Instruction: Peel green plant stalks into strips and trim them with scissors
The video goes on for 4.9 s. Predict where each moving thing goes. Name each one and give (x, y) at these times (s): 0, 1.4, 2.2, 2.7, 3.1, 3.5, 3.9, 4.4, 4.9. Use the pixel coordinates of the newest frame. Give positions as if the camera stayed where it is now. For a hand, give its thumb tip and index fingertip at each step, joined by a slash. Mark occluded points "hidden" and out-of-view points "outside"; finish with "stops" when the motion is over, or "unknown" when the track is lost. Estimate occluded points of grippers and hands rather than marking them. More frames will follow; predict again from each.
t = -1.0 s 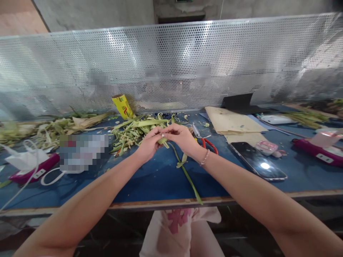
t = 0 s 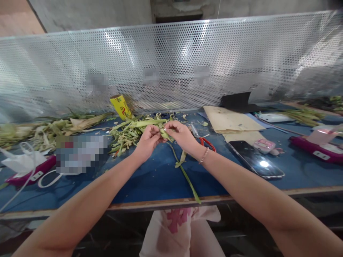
left hand: (162, 133)/(157, 132) (160, 131)/(156, 134) (161, 139)/(160, 140) (159, 138)/(160, 139) (160, 136)/(158, 137) (161, 137)/(159, 137) (158, 134)/(158, 133) (159, 136)/(159, 134) (161, 138)/(160, 138)
right hand: (166, 130)/(165, 129) (165, 131)/(164, 124) (165, 136)/(162, 134) (166, 133)/(163, 134) (164, 137)/(159, 132) (163, 136)/(162, 131) (163, 133)/(162, 132) (163, 134)/(163, 131) (164, 137)/(163, 133)

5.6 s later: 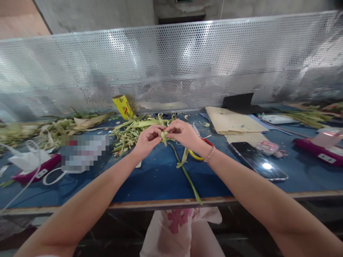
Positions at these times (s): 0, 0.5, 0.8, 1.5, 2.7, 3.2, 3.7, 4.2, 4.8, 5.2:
short pale green stalk piece with peeled strips: (164, 136) (165, 139) (163, 136) (167, 136) (163, 137) (163, 137) (160, 135) (163, 135) (159, 134) (157, 137)
left hand: (164, 138)/(161, 138) (165, 140)/(162, 140) (163, 138)/(161, 138) (165, 138)/(163, 138) (158, 133)/(157, 134) (157, 133)/(157, 134) (154, 132)/(155, 133) (156, 131)/(155, 133) (152, 132)/(153, 133) (152, 134)/(150, 134)
right hand: (165, 136)/(164, 133) (166, 137)/(169, 136) (165, 136)/(167, 135) (167, 130)/(169, 132) (163, 131)/(166, 133) (164, 131)/(164, 133) (165, 132)/(165, 137) (165, 129)/(166, 133) (162, 139)/(163, 143) (162, 141)/(162, 144)

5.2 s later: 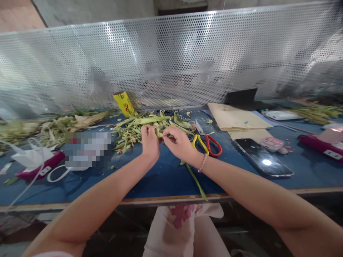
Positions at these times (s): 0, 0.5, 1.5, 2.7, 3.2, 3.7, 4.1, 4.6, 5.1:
short pale green stalk piece with peeled strips: (160, 133) (160, 131) (163, 129) (168, 130) (165, 131) (166, 129) (168, 130) stops
left hand: (155, 130)/(153, 130) (153, 126)/(154, 128) (159, 126)/(158, 129) (164, 126)/(162, 130) (161, 125)/(159, 129) (161, 123)/(159, 128) (162, 124)/(161, 128) (159, 121)/(158, 125) (163, 123)/(161, 127)
right hand: (166, 138)/(166, 141) (162, 136)/(165, 138) (165, 132)/(165, 127) (169, 124)/(170, 126) (168, 128)/(169, 131) (171, 124)/(172, 127) (174, 123)/(175, 126) (175, 120)/(177, 124) (172, 123)/(174, 127)

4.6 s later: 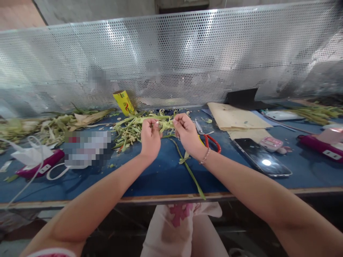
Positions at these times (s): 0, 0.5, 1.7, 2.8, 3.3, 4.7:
short pale green stalk piece with peeled strips: (167, 126) (167, 127) (164, 129) (166, 127) (166, 130) (166, 135)
left hand: (158, 121)/(156, 125) (161, 122)/(160, 126) (158, 121)/(157, 129) (173, 131)/(168, 130) (170, 134)/(164, 133) (172, 133)/(168, 130)
right hand: (174, 120)/(175, 123) (170, 123)/(172, 126) (169, 127)/(168, 129) (172, 123)/(174, 128) (172, 129)/(175, 133) (172, 132)/(174, 137)

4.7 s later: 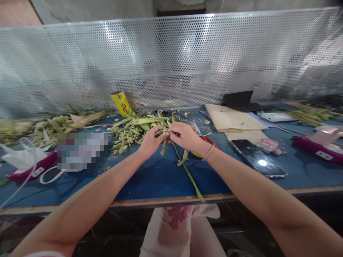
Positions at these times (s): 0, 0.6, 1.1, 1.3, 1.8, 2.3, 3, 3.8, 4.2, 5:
left hand: (170, 135)/(166, 132) (169, 132)/(167, 131) (165, 131)/(162, 124) (165, 131)/(162, 125) (164, 129)/(165, 135) unknown
right hand: (170, 133)/(172, 138) (172, 134)/(177, 140) (172, 133)/(169, 129) (169, 134)/(171, 136) (170, 132)/(170, 135) (169, 134)/(170, 138) (171, 133)/(172, 136) (171, 134)/(171, 137) (167, 136)/(166, 134) (170, 136)/(167, 139)

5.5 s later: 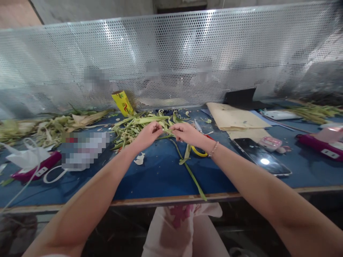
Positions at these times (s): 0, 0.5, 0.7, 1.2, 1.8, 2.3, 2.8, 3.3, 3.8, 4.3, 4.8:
right hand: (172, 132)/(167, 134) (170, 128)/(164, 128) (171, 127)/(164, 127) (172, 128)/(173, 134) (173, 132)/(174, 136) (172, 134)/(174, 138) (174, 136)/(180, 140) (168, 133)/(171, 136) (174, 134)/(172, 137) (174, 134)/(173, 137) (175, 132)/(172, 133)

